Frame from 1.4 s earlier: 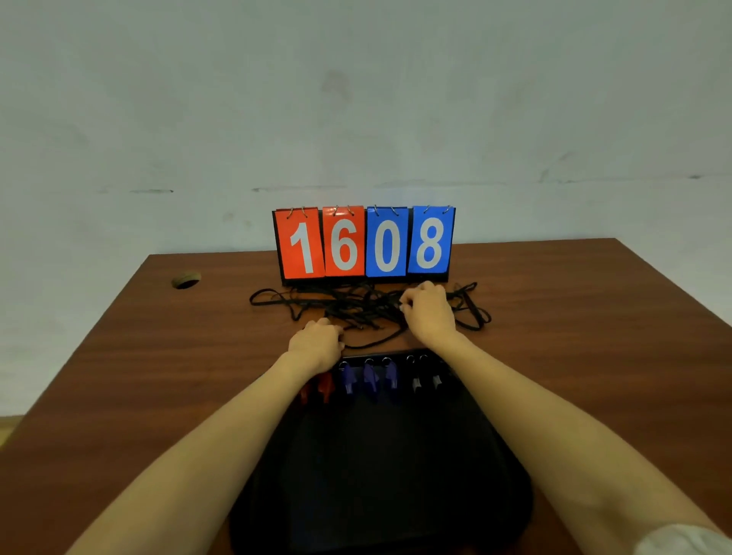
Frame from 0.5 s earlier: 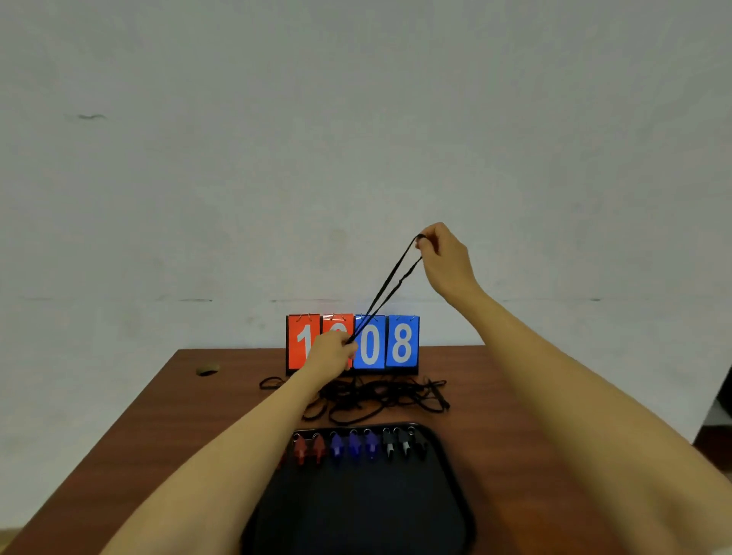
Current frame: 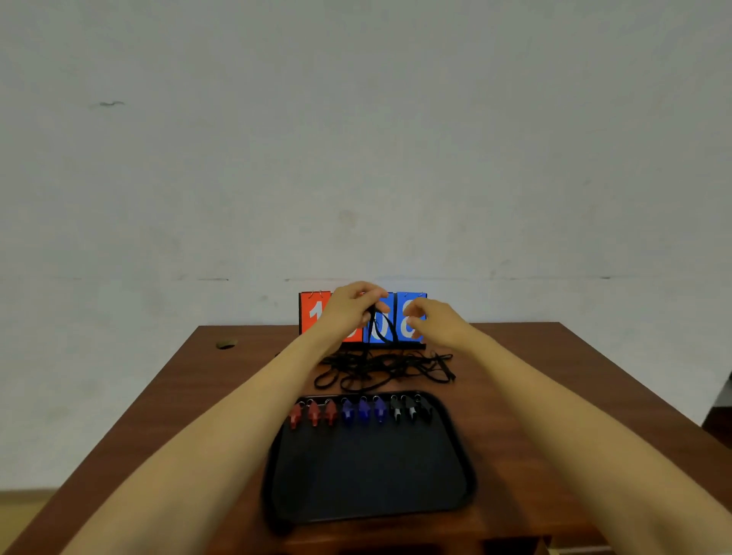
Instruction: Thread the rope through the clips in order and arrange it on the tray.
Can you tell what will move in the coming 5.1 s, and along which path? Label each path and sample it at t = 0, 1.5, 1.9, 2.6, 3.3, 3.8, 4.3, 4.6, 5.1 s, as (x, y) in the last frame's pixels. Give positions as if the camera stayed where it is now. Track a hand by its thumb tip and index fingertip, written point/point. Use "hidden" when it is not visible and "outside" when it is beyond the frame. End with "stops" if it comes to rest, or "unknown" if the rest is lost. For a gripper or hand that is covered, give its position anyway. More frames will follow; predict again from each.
black lanyard rope: (377, 324) (370, 352) (384, 398) (385, 399) (380, 470) (379, 482) (368, 482) stops
left hand: (379, 289)/(387, 294) (372, 355)/(369, 355) (405, 335)/(404, 327) (312, 410)/(315, 405) (292, 465)/(294, 459) (301, 478)/(300, 462) (333, 485)/(335, 453) (362, 437)/(362, 416) (349, 379)/(350, 367)
right hand: (410, 318)/(404, 316) (393, 312)/(390, 321) (397, 313)/(391, 318) (460, 372)/(460, 379) (470, 451)/(473, 454) (462, 464)/(462, 460) (435, 472)/(434, 458) (400, 422)/(396, 411) (368, 369)/(373, 364)

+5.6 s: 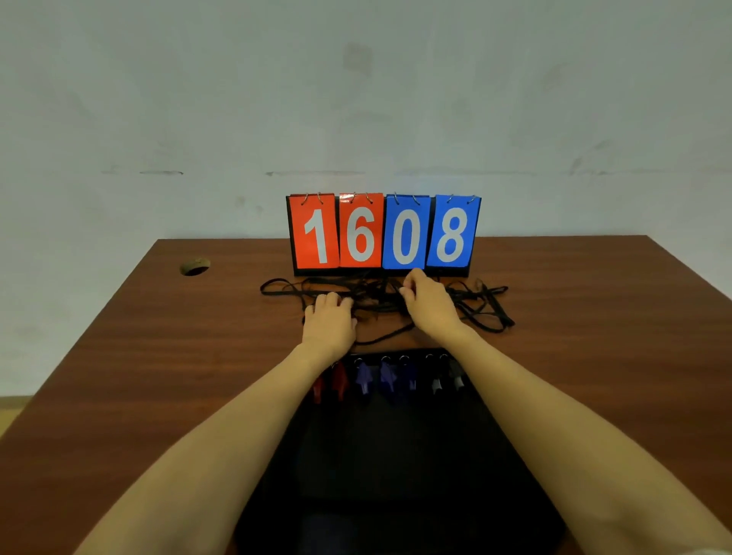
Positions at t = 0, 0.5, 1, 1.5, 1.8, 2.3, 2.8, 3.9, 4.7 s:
black lanyard rope: (387, 300) (408, 212) (409, 153) (397, 241) (397, 276) (403, 273) (425, 228) (456, 264) (435, 331)
left hand: (354, 315)/(348, 298) (380, 241)/(381, 249) (348, 158)/(359, 147) (366, 227)/(370, 224) (413, 236)/(422, 241) (425, 229)/(422, 238) (341, 270)/(337, 262) (392, 314)/(371, 264) (446, 290)/(428, 260)
right hand: (402, 285)/(406, 291) (482, 146)/(473, 152) (576, 163)/(567, 161) (479, 246)/(458, 242) (411, 255)/(421, 214) (437, 232)/(438, 224) (551, 181)/(543, 203) (490, 210)/(476, 221) (448, 259)/(441, 265)

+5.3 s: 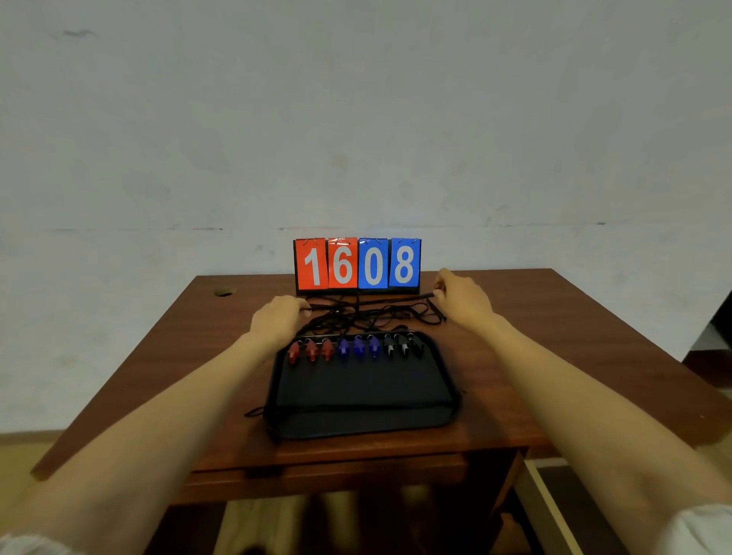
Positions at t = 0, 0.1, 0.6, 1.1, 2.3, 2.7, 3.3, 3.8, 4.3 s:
black lanyard rope: (368, 303) (368, 316) (367, 385) (367, 403) stops
black lanyard rope: hidden hidden hidden hidden hidden hidden (347, 311) (340, 255) (360, 211)
left hand: (308, 307)/(307, 306) (303, 317)/(304, 316) (284, 378)/(285, 375) (284, 390)/(289, 385) (340, 364)/(337, 353) (327, 318)/(342, 312) (340, 305)/(338, 305) (329, 253)/(327, 257) (294, 218)/(297, 223)
right hand: (439, 289)/(440, 288) (438, 311)/(442, 314) (455, 374)/(460, 381) (455, 392)/(461, 399) (402, 361)/(397, 347) (376, 316)/(371, 317) (358, 305)/(351, 302) (356, 246)/(355, 250) (427, 194)/(425, 200)

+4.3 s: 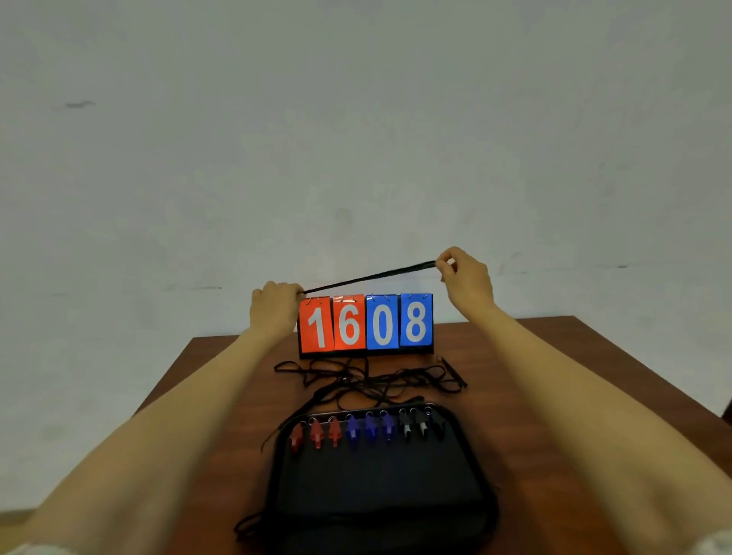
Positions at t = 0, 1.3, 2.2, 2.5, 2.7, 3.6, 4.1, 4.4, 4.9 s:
black lanyard rope: (368, 278) (372, 477) (383, 507) (384, 508) (384, 507) (376, 511) stops
black lanyard rope: (326, 392) (326, 392) (326, 392) (326, 392) (326, 392) (326, 392) (321, 392) (320, 387) (316, 366)
left hand: (296, 289)/(299, 292) (250, 482)/(260, 481) (283, 505)/(287, 486) (314, 530)/(316, 494) (312, 530)/(315, 499) (324, 421)/(325, 409) (304, 401)/(294, 406) (293, 397)/(289, 398) (306, 357)/(319, 351)
right hand: (443, 260)/(440, 265) (490, 454)/(488, 467) (487, 485)/(482, 473) (474, 508)/(461, 485) (483, 504)/(466, 486) (382, 416)/(377, 397) (343, 393)/(335, 392) (345, 387)/(337, 379) (311, 380)/(313, 383)

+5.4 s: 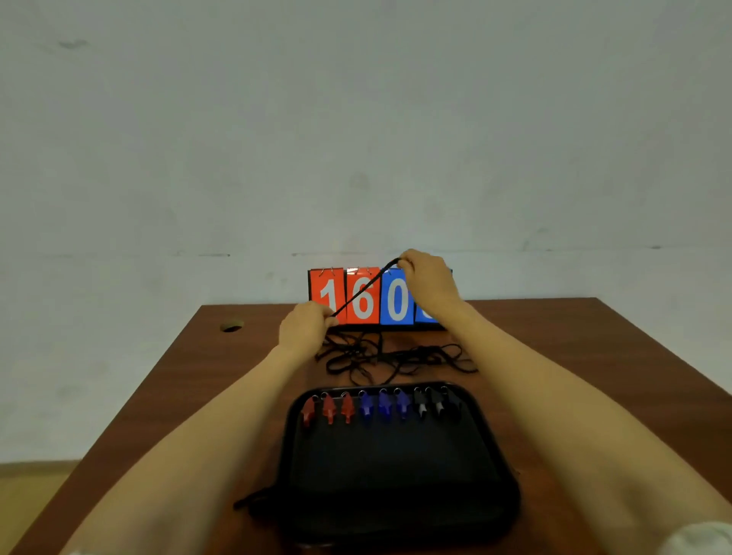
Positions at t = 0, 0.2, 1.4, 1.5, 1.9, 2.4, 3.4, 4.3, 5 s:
black lanyard rope: (360, 291) (375, 268) (387, 443) (388, 450) (395, 488) stops
black lanyard rope: (432, 358) (432, 358) (432, 358) (432, 358) (432, 358) (432, 358) (432, 358) (446, 355) (460, 340)
left hand: (334, 316)/(331, 320) (320, 303)/(318, 302) (278, 435)/(275, 439) (280, 444)/(272, 445) (277, 474)/(275, 476) (288, 476)/(293, 463) (394, 464)/(391, 432) (427, 359)/(431, 347) (454, 348)/(442, 323)
right hand: (407, 256)/(403, 265) (459, 223)/(451, 230) (496, 427)/(508, 442) (506, 436)/(516, 456) (516, 472)/(524, 483) (513, 471)/(516, 466) (480, 438)/(471, 414) (466, 346)/(460, 342) (488, 314)/(483, 311)

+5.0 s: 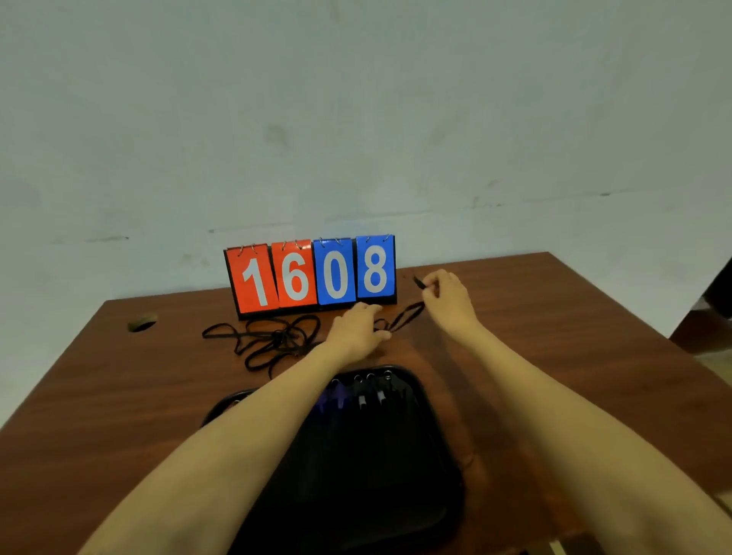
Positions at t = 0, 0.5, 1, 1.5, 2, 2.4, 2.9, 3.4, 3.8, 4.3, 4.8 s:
black lanyard rope: (400, 319) (374, 252) (341, 270) (306, 386) (314, 464) (324, 495) stops
left hand: (392, 330)/(380, 302) (345, 282)/(345, 294) (258, 290)/(255, 295) (181, 408)/(186, 412) (185, 486)/(158, 499) (179, 519)/(178, 520) (171, 520)/(171, 528) (161, 552)/(180, 520) (227, 547)/(231, 496) (231, 542)/(244, 494) (280, 421)/(284, 401)
right hand: (428, 288)/(424, 283) (461, 170)/(464, 156) (472, 237)/(480, 220) (431, 367)/(430, 374) (446, 446)/(460, 460) (461, 473)/(471, 491) (452, 481)/(469, 496) (446, 489)/(466, 493) (427, 495)/(415, 455) (424, 493)/(408, 456) (344, 399)/(337, 374)

